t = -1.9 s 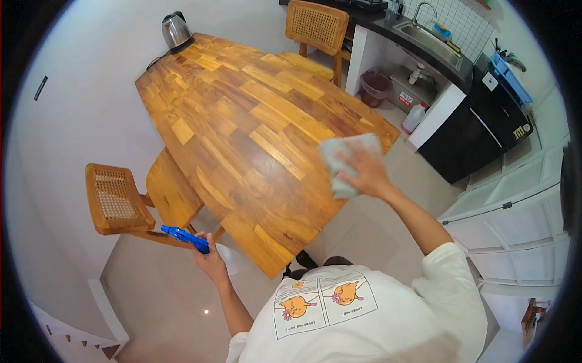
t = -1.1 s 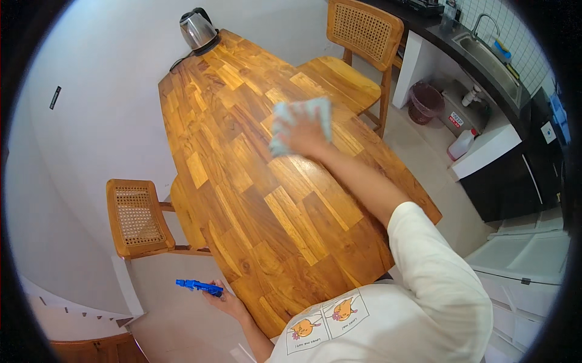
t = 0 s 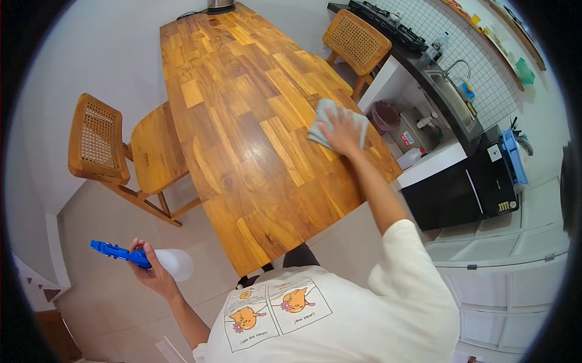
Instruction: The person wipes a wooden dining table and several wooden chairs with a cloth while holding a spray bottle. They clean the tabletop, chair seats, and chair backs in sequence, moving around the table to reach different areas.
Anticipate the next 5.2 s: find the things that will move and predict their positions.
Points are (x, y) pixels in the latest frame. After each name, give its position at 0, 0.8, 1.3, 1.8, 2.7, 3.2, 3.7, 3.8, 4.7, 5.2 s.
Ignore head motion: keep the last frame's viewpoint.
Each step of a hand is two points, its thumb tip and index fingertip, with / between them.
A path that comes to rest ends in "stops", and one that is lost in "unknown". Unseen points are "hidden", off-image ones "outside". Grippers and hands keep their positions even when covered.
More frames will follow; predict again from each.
light green cleaning cloth: (337, 125) (335, 162) (286, 196) (249, 138) (180, 57) (225, 29) (314, 77) (310, 71) (280, 55) (192, 49)
white spray bottle with blue trigger: (148, 260) (203, 314) (196, 332) (119, 273) (127, 158) (130, 130) (139, 119) (139, 119) (141, 116) (104, 111)
left hand: (145, 245)/(137, 241) (202, 297)/(188, 292) (192, 318)/(180, 314) (120, 261)/(113, 255) (134, 158)/(131, 150) (139, 130)/(137, 123) (145, 120)/(144, 114) (146, 120)/(145, 115) (149, 118)/(148, 112) (108, 110)/(107, 107)
right hand: (321, 127)/(328, 110) (315, 167)/(321, 144) (270, 210)/(264, 181) (225, 147)/(233, 124) (167, 61)/(172, 53) (213, 28)/(221, 23) (301, 68)/(319, 67) (296, 64)/(314, 63) (267, 52)/(281, 47) (177, 54)/(185, 43)

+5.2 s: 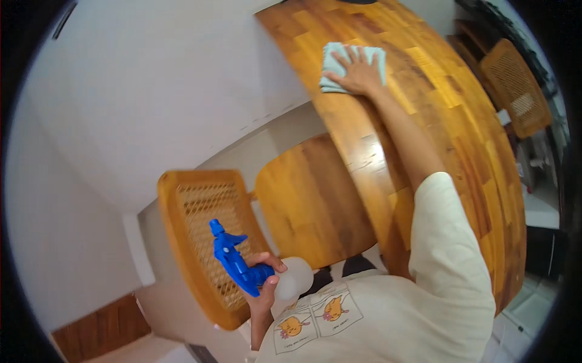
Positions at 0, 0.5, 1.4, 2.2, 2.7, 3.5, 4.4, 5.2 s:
light green cleaning cloth: (353, 68) (312, 159) (167, 197) (341, 157) (329, 168) (296, 168) (294, 177) (323, 146)
white spray bottle with blue trigger: (264, 273) (241, 360) (186, 309) (173, 295) (176, 294) (177, 291) (178, 289) (174, 294)
left hand: (278, 279)/(260, 253) outside/(248, 355) (193, 299)/(186, 296) (182, 283)/(174, 279) (188, 280)/(182, 279) stops
right hand: (329, 75)/(334, 52) (301, 161)/(298, 149) (157, 207)/(147, 196) (319, 171)/(325, 161) (316, 179)/(315, 162) (285, 174)/(283, 157) (287, 187)/(279, 177) (311, 146)/(313, 131)

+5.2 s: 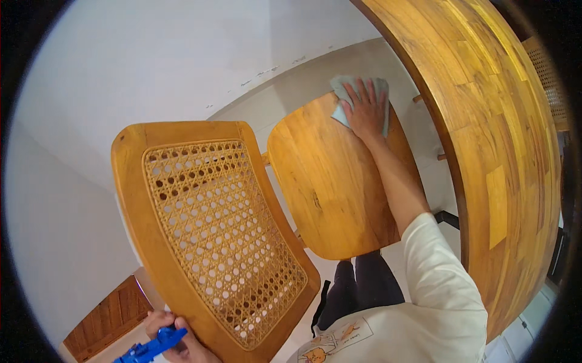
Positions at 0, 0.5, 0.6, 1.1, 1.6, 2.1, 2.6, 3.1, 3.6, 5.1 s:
light green cleaning cloth: (361, 103) (338, 139) (325, 122) (342, 153) (371, 145) (404, 198) (284, 232) (257, 151) (228, 322) (176, 111)
white spray bottle with blue trigger: (162, 342) (158, 333) (157, 335) (160, 338) (153, 328) (148, 305) (153, 304) (160, 315) (147, 301) (174, 332)
left hand: (178, 317)/(170, 319) (180, 311)/(170, 312) (179, 313)/(169, 313) (179, 316)/(167, 313) (172, 308)/(165, 306) (169, 296)/(160, 288) (174, 297)/(163, 290) (184, 301)/(174, 298) (159, 295)/(152, 285) (188, 313)/(176, 316)
right hand: (344, 102)/(348, 83) (324, 149)/(319, 130) (309, 135)/(307, 115) (329, 164)/(325, 144) (354, 146)/(361, 125) (395, 200)/(402, 185) (289, 241)/(284, 214) (256, 148)/(261, 129) (247, 360)/(216, 342) (162, 105)/(173, 113)

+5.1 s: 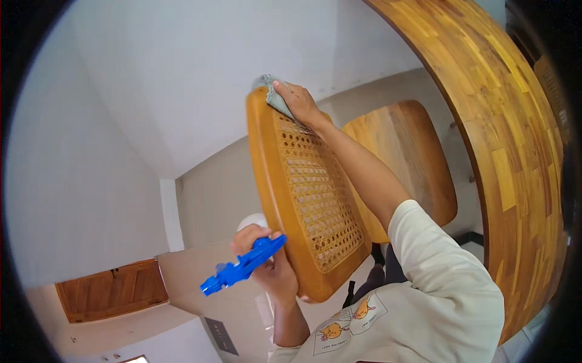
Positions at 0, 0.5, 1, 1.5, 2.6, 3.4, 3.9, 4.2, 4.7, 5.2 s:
light green cleaning cloth: (275, 95) (342, 197) (325, 139) (314, 200) (407, 169) (388, 139) (356, 160) (403, 117) (414, 190) (400, 238)
white spray bottle with blue trigger: (255, 251) (244, 246) (245, 245) (241, 239) (239, 252) (240, 250) (246, 249) (251, 260) (235, 247) (243, 223)
left hand: (277, 233)/(266, 233) (271, 229)/(257, 227) (274, 227)/(263, 230) (269, 225)/(257, 223) (259, 234)/(252, 231) (264, 232)/(254, 232) (261, 236)/(253, 234) (263, 245)/(249, 248) (256, 233)/(244, 230) (260, 219)/(247, 210)
right hand: (277, 83)/(276, 94) (347, 200)/(347, 186) (334, 144)/(334, 128) (324, 210)/(312, 184) (428, 181)/(431, 173) (398, 162)/(392, 161) (350, 178)/(345, 160) (388, 124)/(395, 107) (401, 202)/(405, 185) (418, 237)/(401, 231)

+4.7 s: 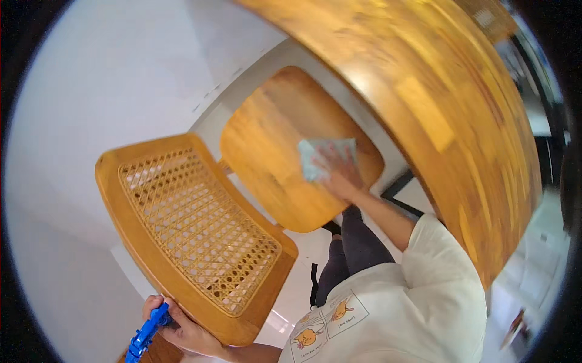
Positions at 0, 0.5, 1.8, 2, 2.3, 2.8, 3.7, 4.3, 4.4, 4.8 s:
light green cleaning cloth: (328, 160) (328, 224) (528, 183) (472, 248) (499, 223) (527, 151) (519, 143) (511, 121) (507, 113) (469, 48)
white spray bottle with blue trigger: (156, 321) (144, 303) outside outside (508, 342) hidden hidden hidden hidden hidden
left hand: (166, 301)/(156, 301) (150, 297)/(143, 286) outside outside (509, 352)/(509, 345) unknown
right hand: (319, 179)/(315, 160) (346, 219)/(325, 217) (518, 199)/(526, 178) (461, 286)/(466, 269) (493, 254)/(497, 237) (529, 167)/(532, 145) (527, 164)/(525, 146) (524, 146)/(521, 138) (520, 137)/(517, 128) (493, 72)/(479, 57)

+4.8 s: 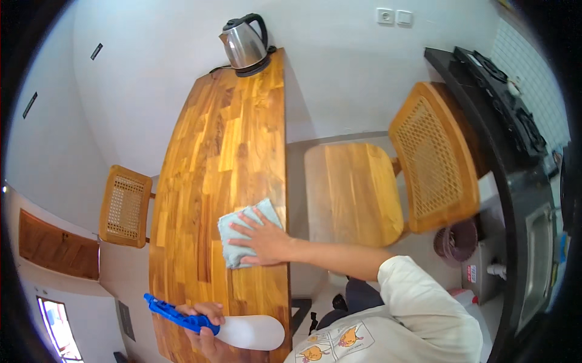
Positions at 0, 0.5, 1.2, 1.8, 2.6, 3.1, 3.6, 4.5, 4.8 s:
light green cleaning cloth: (249, 233) (260, 95) (197, 132) (264, 106) (200, 268) (273, 178) (344, 220) (316, 162) (318, 227)
white spray bottle with blue trigger: (225, 329) (190, 282) (191, 287) (192, 291) outside outside (280, 229) (318, 238) (328, 275)
left hand: (202, 329)/(190, 307) (149, 281)/(144, 279) (142, 272)/(136, 278) (171, 298)/(168, 283) outside outside/(182, 352) (249, 240)/(261, 216) (334, 251)/(328, 237) (343, 280)/(338, 269)
right hand: (243, 262)/(231, 241) (244, 105)/(248, 92) (185, 149)/(185, 137) (250, 121)/(250, 107) (208, 292)/(197, 276) (277, 194)/(275, 180) (334, 232)/(332, 215) (302, 181)/(306, 177) (310, 249)/(308, 243)

